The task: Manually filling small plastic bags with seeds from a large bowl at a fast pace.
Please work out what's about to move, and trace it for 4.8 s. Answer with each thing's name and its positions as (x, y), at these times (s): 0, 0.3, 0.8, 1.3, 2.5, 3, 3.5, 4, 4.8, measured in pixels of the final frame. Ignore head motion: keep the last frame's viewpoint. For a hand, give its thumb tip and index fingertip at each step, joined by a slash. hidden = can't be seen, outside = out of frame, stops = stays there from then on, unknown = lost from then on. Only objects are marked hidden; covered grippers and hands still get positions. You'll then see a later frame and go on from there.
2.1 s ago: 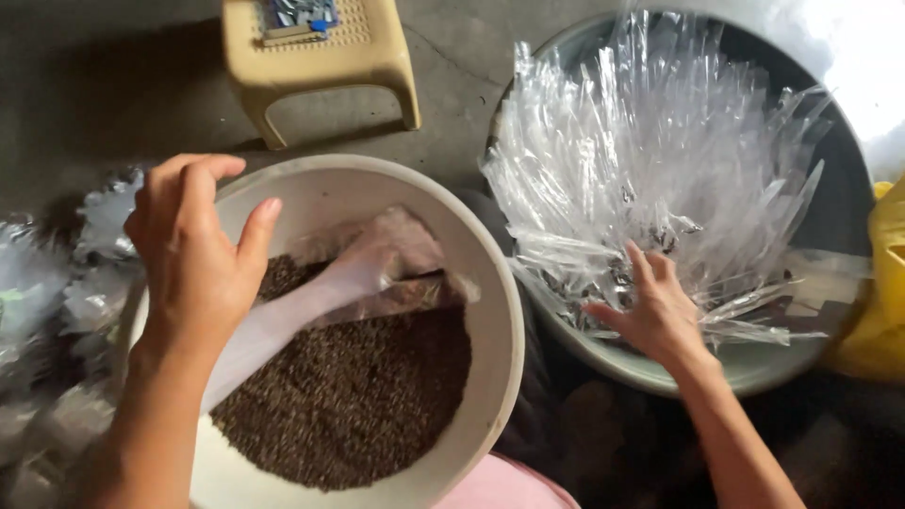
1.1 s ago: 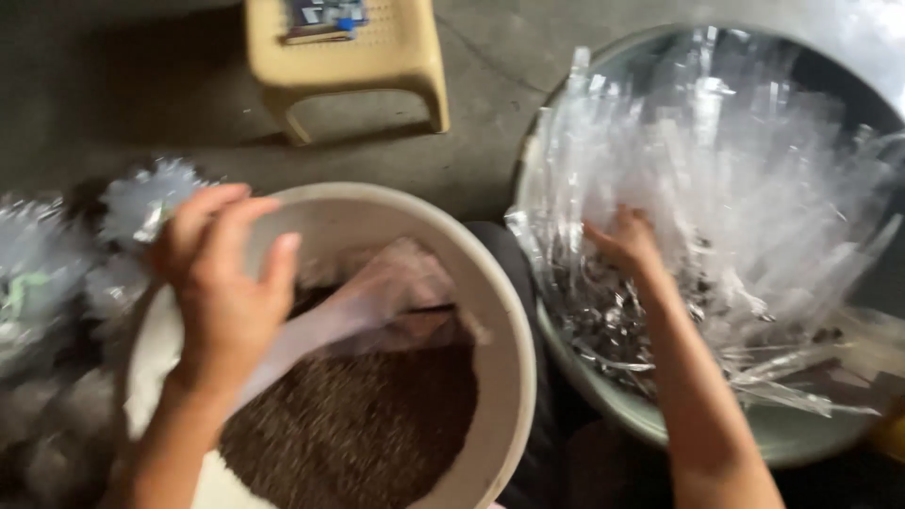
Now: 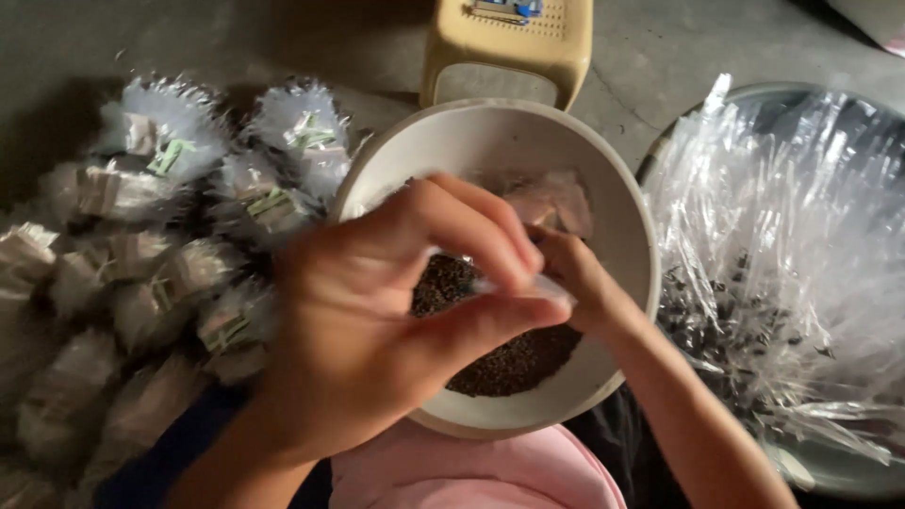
small clear plastic bag: (534, 290) (476, 316) (514, 258) (588, 262) (528, 296) (520, 221) hidden hidden hidden
small clear plastic bag: hidden hidden hidden hidden hidden hidden hidden (588, 317) (563, 258)
small blue-handled scoop: hidden (534, 252) (545, 242) (731, 227) (589, 306) (602, 359) (733, 304) (554, 254) hidden
left hand: (551, 325)/(512, 294) (518, 330)/(470, 301) (545, 279)/(524, 227) (528, 299)/(529, 322) (522, 280)/(518, 280) (475, 115)/(475, 126) (539, 279)/(546, 287) (582, 333)/(526, 280) (609, 278)/(580, 240)
right hand: (493, 278)/(483, 260) (519, 267)/(503, 270) (590, 270)/(584, 282) (689, 215)/(685, 234) (560, 307)/(552, 331) (565, 335)/(562, 330) (742, 278)/(689, 285) (554, 274)/(547, 282) (551, 301)/(540, 273)

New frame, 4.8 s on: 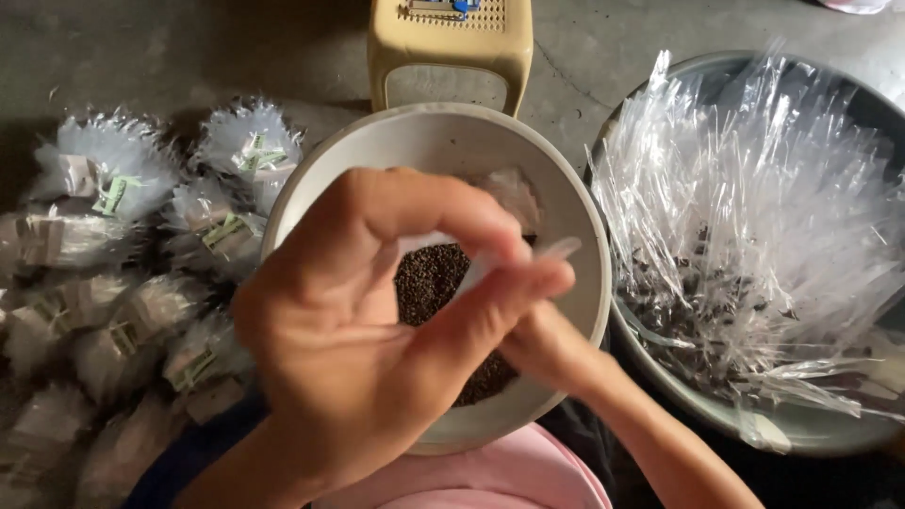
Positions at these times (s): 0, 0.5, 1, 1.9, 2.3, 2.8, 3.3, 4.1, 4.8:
small clear plastic bag: (495, 269) (512, 280) (521, 265) (495, 322) (463, 232) hidden hidden hidden hidden
small clear plastic bag: hidden hidden hidden hidden hidden hidden hidden (549, 347) (524, 330)
stack of empty plastic bags: (509, 198) (509, 198) (509, 198) (509, 198) (509, 198) (388, 244) stops
left hand: (548, 286)/(506, 251) (469, 239)/(471, 233) (496, 279)/(505, 278) (489, 315)/(495, 304) (395, 135)/(408, 155) (470, 265)/(473, 246) (514, 289)/(536, 290) (527, 344)/(513, 340) (533, 354)/(518, 318)
right hand: (524, 298)/(513, 270) (570, 323)/(560, 331) (530, 288)/(521, 292) (513, 309)/(515, 324) (537, 320)/(530, 318) (629, 265)/(645, 254) (653, 237)/(665, 223) (514, 311)/(501, 298) (600, 292)/(585, 304)

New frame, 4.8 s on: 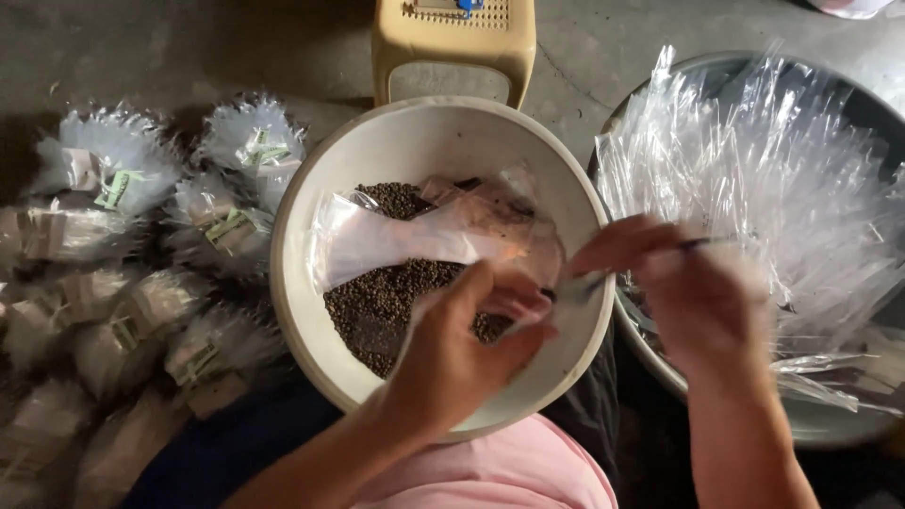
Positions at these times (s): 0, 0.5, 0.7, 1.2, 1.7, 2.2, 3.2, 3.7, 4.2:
small clear plastic bag: (544, 311) (582, 290) (576, 258) (534, 228) (527, 299) hidden hidden hidden hidden
small clear plastic bag: hidden hidden hidden hidden hidden hidden (495, 310) (545, 313) (576, 304)
small blue-handled scoop: (622, 269) (618, 304) (714, 263) (561, 260) hidden hidden hidden (594, 279) (621, 327)
left hand: (553, 335)/(539, 299) (587, 358)/(572, 279) (509, 270)/(509, 268) (509, 285)/(531, 274) (521, 298)/(518, 282) (521, 167)/(512, 153) (514, 329)/(469, 295) (552, 338)/(530, 293) (588, 358)/(578, 274)
right hand: (621, 273)/(607, 284) (577, 304)/(579, 288) (664, 266)/(648, 276) (530, 257)/(534, 257) (539, 300)/(537, 302) (634, 276)/(629, 273) (514, 297)/(507, 283) (596, 283)/(586, 285) (580, 320)/(574, 294)

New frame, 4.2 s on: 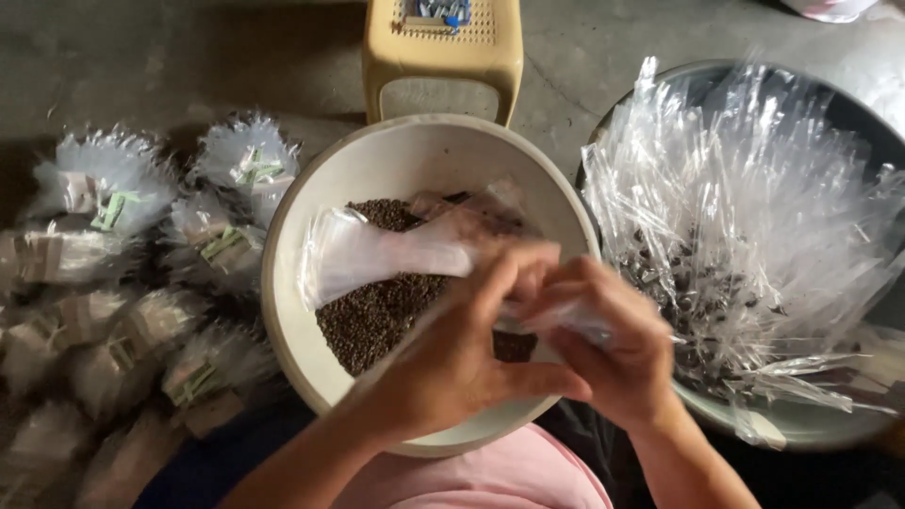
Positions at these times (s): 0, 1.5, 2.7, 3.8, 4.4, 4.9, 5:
small clear plastic bag: (554, 314) (475, 247) hidden hidden hidden hidden hidden
small clear plastic bag: hidden hidden (498, 334) (561, 288) (525, 289) (507, 297) (534, 287)
small blue-handled scoop: (601, 335) hidden hidden hidden hidden hidden (578, 276)
left hand: (564, 365)/(551, 285) (445, 201)/(450, 202) (477, 333)/(432, 299) (527, 329)/(525, 323) (504, 304)/(507, 274) (509, 296)/(512, 277) (511, 311)/(514, 293)
right hand: (561, 329)/(556, 305) (508, 316)/(505, 313) (505, 308)/(487, 294) (594, 273)/(591, 285) (536, 302)/(531, 254) (509, 301)/(510, 295) (531, 290)/(527, 280)

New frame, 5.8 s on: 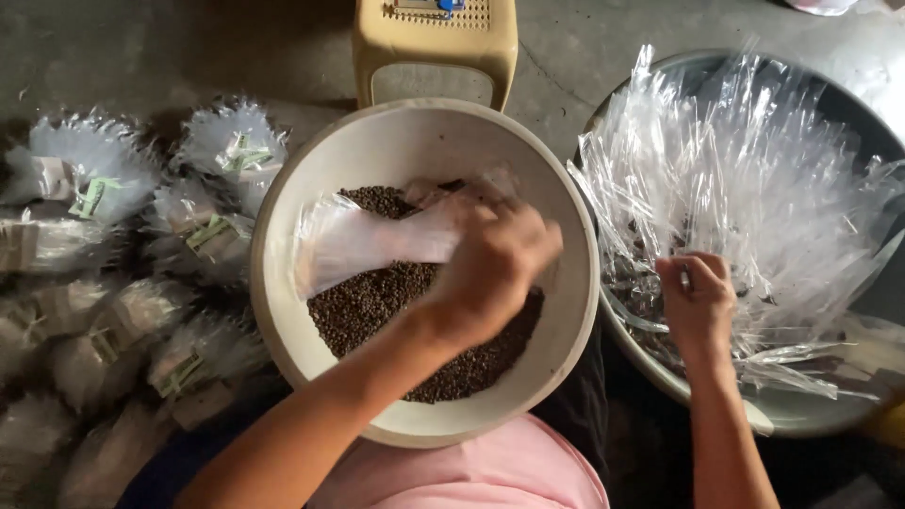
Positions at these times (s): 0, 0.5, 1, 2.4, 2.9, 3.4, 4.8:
small clear plastic bag: hidden (406, 283) (422, 331) (521, 285) (523, 290) (507, 286) hidden
small blue-handled scoop: (686, 280) (560, 259) hidden hidden hidden hidden hidden
left hand: (528, 235)/(544, 239) (540, 253)/(542, 244) (476, 348)/(421, 326) (465, 292)/(491, 272) (512, 311)/(513, 294) (489, 234)/(494, 242) (459, 332)/(404, 302)
right hand: (660, 267)/(664, 261) (548, 273)/(541, 241) (504, 261)/(484, 267) (529, 305)/(519, 274) (516, 291)/(513, 285) (510, 294)/(509, 276) (485, 272)/(475, 285)

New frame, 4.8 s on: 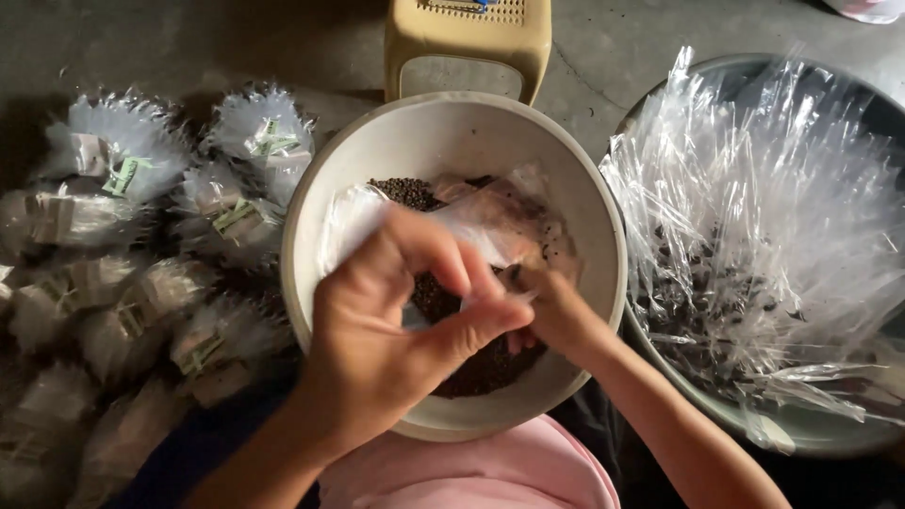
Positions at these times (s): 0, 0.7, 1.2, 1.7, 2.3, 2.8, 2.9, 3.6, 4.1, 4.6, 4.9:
small clear plastic bag: (495, 300) (550, 262) (561, 276) (590, 274) (498, 310) (510, 315) (560, 297) (540, 301) (539, 208) hidden hidden
small blue-handled scoop: hidden hidden hidden hidden (522, 390) (542, 412) (549, 397) (595, 305) (685, 289) (752, 277) (605, 278)
left hand: (515, 329)/(464, 296) (596, 285)/(558, 249) (570, 297)/(554, 229) (569, 305)/(564, 296) (497, 252)/(503, 226) (520, 298)/(515, 285) (519, 310)/(527, 301) (528, 289)/(533, 278) (511, 98)/(506, 114) (544, 299)/(551, 307) (593, 278)/(601, 273)
right hand: (517, 272)/(505, 284) (526, 325)/(524, 306) (560, 301)/(570, 266) (614, 275)/(621, 273) (503, 376)/(503, 367) (517, 371)/(513, 351) (561, 316)/(565, 289) (574, 309)/(559, 314) (586, 309)/(586, 310) (738, 270)/(709, 267) (588, 295)/(576, 254)

